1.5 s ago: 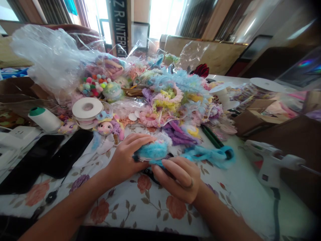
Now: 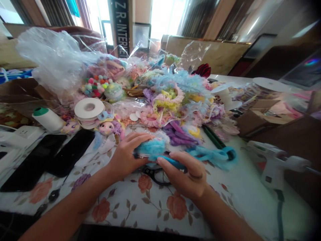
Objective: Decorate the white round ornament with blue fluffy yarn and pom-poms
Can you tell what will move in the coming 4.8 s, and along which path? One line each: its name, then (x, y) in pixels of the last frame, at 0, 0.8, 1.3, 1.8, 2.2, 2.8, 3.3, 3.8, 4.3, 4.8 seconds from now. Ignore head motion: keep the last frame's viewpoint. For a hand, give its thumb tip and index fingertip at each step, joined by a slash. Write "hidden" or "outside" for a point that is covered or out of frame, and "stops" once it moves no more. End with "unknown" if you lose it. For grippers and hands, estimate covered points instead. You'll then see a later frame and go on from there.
left hand: (154, 156)/(154, 138) (151, 153)/(155, 139) (154, 155)/(155, 139) (153, 155)/(155, 137) (152, 155)/(156, 138) (152, 155)/(152, 135) (147, 151)/(148, 134) (146, 150)/(153, 135) (148, 151)/(155, 135) (154, 162)/(156, 137)
right hand: (166, 161)/(161, 160) (162, 164)/(157, 163) (164, 166)/(158, 163) (167, 163)/(161, 163) (166, 163)/(160, 163) (164, 161)/(163, 157) (161, 156)/(162, 155) (162, 155)/(164, 159) (162, 154)/(168, 162) (161, 155)/(167, 161)

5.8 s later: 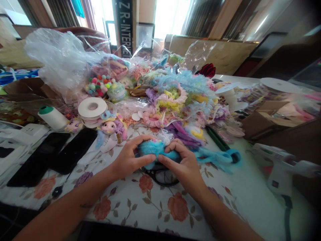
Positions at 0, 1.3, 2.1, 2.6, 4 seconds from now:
right hand: (159, 153)/(168, 156) (164, 152)/(157, 152) (161, 153)/(155, 155) (161, 153)/(157, 155) (160, 156)/(157, 157)

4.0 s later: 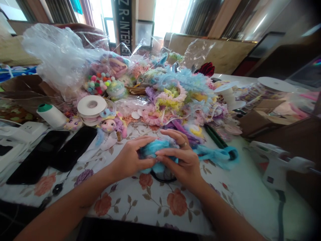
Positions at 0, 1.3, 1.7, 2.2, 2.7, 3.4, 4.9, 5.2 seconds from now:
left hand: (156, 158)/(158, 140) (158, 154)/(158, 139) (156, 151)/(159, 138) (159, 154)/(158, 138) (157, 152)/(159, 139) (157, 152)/(158, 142) (154, 145)/(156, 139) (152, 139)/(155, 134)
right hand: (160, 153)/(157, 154) (162, 148)/(163, 141) (162, 148)/(164, 136) (162, 148)/(167, 133) (160, 147)/(162, 135) (160, 147)/(161, 135) (164, 146)/(159, 145) (165, 147)/(163, 139)

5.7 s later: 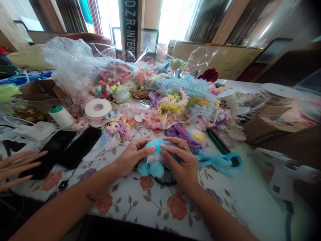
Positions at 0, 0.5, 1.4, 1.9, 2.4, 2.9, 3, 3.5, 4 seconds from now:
white round ornament with blue fluffy yarn and pom-poms: (156, 154) (156, 154) (160, 148) (162, 148) (160, 149) (157, 149) stops
left hand: (156, 147)/(158, 142) (155, 148)/(159, 143) (148, 135)/(151, 133) (109, 139)/(103, 123) (86, 149)/(77, 133) (88, 147)/(74, 131) (89, 146)/(74, 130) (87, 153)/(82, 137) (88, 153)/(83, 138)
right hand: (162, 149)/(159, 145) (164, 149)/(158, 146) (159, 149)/(160, 140) (162, 147)/(162, 138) (160, 148)/(160, 140) (156, 149)/(158, 140) stops

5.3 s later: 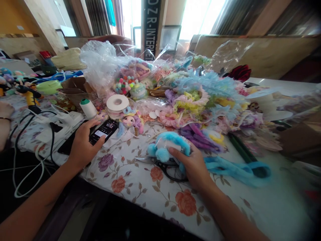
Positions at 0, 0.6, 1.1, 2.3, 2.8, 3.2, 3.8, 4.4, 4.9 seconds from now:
white round ornament with blue fluffy yarn and pom-poms: (171, 146) (193, 137) (176, 145) (177, 147) (179, 147) (180, 145) (178, 145) (178, 143) (172, 137)
left hand: (104, 135)/(100, 121) (180, 132)/(173, 120) (180, 140)/(186, 134) (172, 136)/(176, 134) (174, 139)/(175, 138) (171, 138)/(172, 136) (171, 142)/(174, 130) (176, 147)/(174, 125) (170, 141)/(171, 119)
right hand: (169, 146)/(173, 138) (191, 136)/(194, 131) (171, 147)/(177, 139) (173, 147)/(178, 140) (173, 147)/(179, 141) (175, 145)/(182, 139) (178, 143)/(183, 133) (176, 146)/(192, 127) (177, 144)/(192, 126)

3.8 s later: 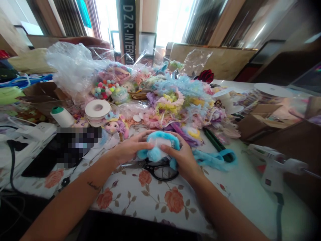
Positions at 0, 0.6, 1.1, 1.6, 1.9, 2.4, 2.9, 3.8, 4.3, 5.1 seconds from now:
white round ornament with blue fluffy yarn and pom-poms: (161, 145) (161, 144) (155, 138) (158, 141) (157, 145) (152, 140) (154, 142) (156, 147) (157, 152) (157, 154)
left hand: (154, 144)/(157, 131) (159, 148)/(156, 127) (154, 142)/(152, 122) (156, 145)/(155, 124) (159, 151)/(157, 127) (153, 145)/(151, 129) (149, 142)/(154, 131) (160, 148)/(159, 138) (159, 153)/(159, 139) (158, 141)/(161, 142)
right hand: (160, 144)/(165, 133) (159, 147)/(172, 127) (160, 144)/(172, 126) (166, 148)/(163, 146) (164, 148)/(160, 146) (161, 145)/(164, 135) (168, 145)/(168, 141) (163, 147)/(160, 140) (162, 148)/(159, 145) (164, 145)/(161, 142)

